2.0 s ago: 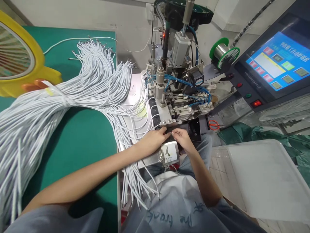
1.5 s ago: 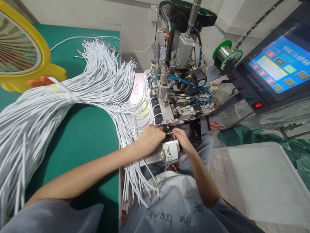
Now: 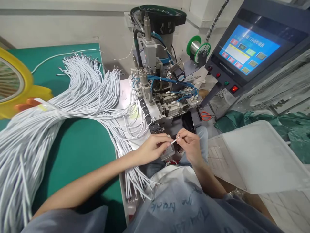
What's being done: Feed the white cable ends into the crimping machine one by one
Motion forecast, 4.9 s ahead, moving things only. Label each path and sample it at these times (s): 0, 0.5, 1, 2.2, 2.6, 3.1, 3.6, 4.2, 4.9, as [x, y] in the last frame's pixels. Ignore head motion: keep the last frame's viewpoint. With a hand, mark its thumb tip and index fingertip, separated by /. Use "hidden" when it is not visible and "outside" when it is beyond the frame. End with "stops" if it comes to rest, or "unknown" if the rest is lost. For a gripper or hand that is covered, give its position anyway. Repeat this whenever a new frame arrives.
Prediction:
white cable: [173, 141] [169, 139] [168, 137] [166, 136] [165, 136] [165, 133] [164, 131] [162, 129] [159, 128]
left hand: [171, 143]/[175, 146] [169, 140]/[172, 142] [167, 140]/[169, 141] [166, 138]/[166, 144] [166, 138]/[165, 144] [164, 135]/[167, 140] [162, 133]/[163, 137] [156, 134]/[161, 133] [155, 134]/[162, 131]
right hand: [176, 139]/[177, 141] [172, 137]/[169, 139] [171, 137]/[167, 140] [170, 132]/[170, 129] [169, 133]/[169, 133] [171, 130]/[170, 133] [168, 129]/[168, 132] [165, 128]/[165, 130] [164, 127]/[164, 128]

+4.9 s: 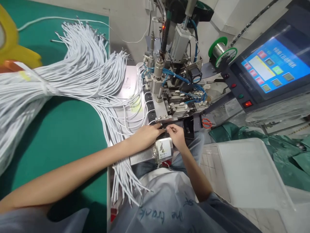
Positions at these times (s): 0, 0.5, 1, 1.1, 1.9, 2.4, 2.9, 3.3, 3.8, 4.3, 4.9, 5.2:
white cable: [164, 129] [163, 131] [160, 131] [156, 128] [155, 130] [151, 128] [151, 128] hidden hidden hidden hidden hidden
white cable: hidden hidden [142, 188] [142, 188] [140, 165] [173, 136] [172, 134] [172, 137] [170, 133] stops
left hand: [157, 134]/[164, 132] [149, 134]/[151, 138] [150, 134]/[150, 137] [149, 132]/[150, 134] [157, 132]/[153, 136] [171, 138]/[174, 134] [169, 137]/[173, 138] [170, 138]/[170, 141] [165, 136]/[165, 136] [169, 136]/[169, 140] [166, 134]/[166, 136] [170, 136]/[172, 138]
right hand: [168, 128]/[167, 130] [167, 128]/[168, 132] [177, 129]/[176, 134] [177, 136]/[174, 140] [141, 169]/[136, 166] [172, 137]/[173, 134] [175, 133]/[170, 134] [173, 135]/[169, 138] [173, 134]/[171, 143] [172, 131]/[169, 138] [172, 131]/[173, 142] [173, 131]/[169, 137]

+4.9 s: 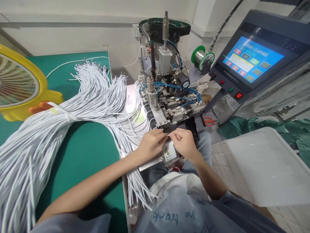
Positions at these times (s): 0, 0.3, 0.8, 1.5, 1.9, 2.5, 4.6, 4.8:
white cable: [169, 135] [169, 135] [166, 133] [166, 133] [167, 133] [162, 136] [141, 148] [141, 148]
left hand: [166, 137]/[167, 139] [169, 138]/[172, 140] [165, 136]/[164, 139] [160, 138]/[166, 135] [159, 139]/[167, 135] [154, 141]/[155, 144] [132, 95]/[126, 88] [130, 94]/[126, 89]
right hand: [171, 133]/[173, 143] [171, 133]/[169, 139] [169, 131]/[169, 133] stops

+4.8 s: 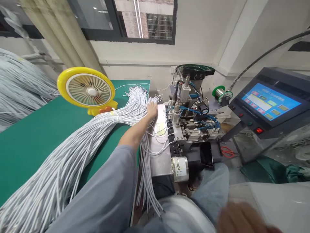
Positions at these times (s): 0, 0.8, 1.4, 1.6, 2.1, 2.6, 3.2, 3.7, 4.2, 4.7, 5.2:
white cable: hidden [154, 186] [186, 151] [186, 145] [184, 146] [185, 147] [184, 146] [184, 147] [184, 146] [185, 146] [184, 148]
left hand: [159, 110]/[157, 106] [167, 116]/[170, 116] [186, 154]/[187, 155] [182, 147]/[185, 149] [183, 147]/[185, 150] [180, 148]/[185, 151] [179, 148]/[182, 150] [183, 149]/[185, 152] [183, 148]/[185, 151] [184, 149]/[186, 151] [182, 151]/[183, 154]
right hand: [207, 205]/[193, 221] [154, 185]/[152, 189] [187, 152]/[187, 153] [188, 145]/[186, 144] [185, 146]/[183, 146] [186, 146]/[184, 150] [187, 147]/[186, 154] [186, 145]/[183, 150] [187, 146]/[187, 143] [188, 145]/[188, 145] [187, 148]/[186, 150]

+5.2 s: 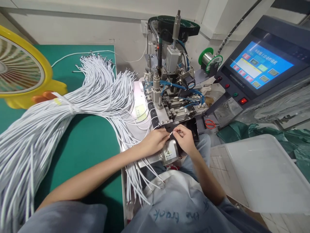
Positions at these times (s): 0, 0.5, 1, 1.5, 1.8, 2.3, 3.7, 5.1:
left hand: [169, 136]/[170, 139] [163, 137]/[168, 135] [159, 137]/[167, 134] [160, 137]/[167, 135] [159, 137]/[167, 135] [160, 137]/[167, 134] [154, 138]/[155, 142] [176, 142]/[177, 144]

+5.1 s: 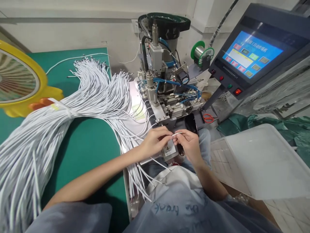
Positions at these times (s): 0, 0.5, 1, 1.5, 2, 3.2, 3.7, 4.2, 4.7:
white cable: [173, 135] [174, 137] [173, 135] [173, 134] [171, 134] [166, 130] [166, 130] [166, 130] [164, 132]
left hand: [173, 136]/[174, 139] [171, 138]/[175, 140] [168, 138]/[174, 139] [167, 135]/[169, 135] [169, 136]/[171, 137] [158, 135]/[165, 131] [159, 135]/[164, 131] [159, 135]/[163, 132] [152, 135]/[153, 140]
right hand: [177, 135]/[174, 134] [175, 137]/[172, 137] [174, 136]/[172, 137] [174, 134]/[173, 138] [172, 132]/[170, 134] [168, 128]/[168, 130] [167, 127]/[167, 129] [167, 128]/[169, 132] unknown

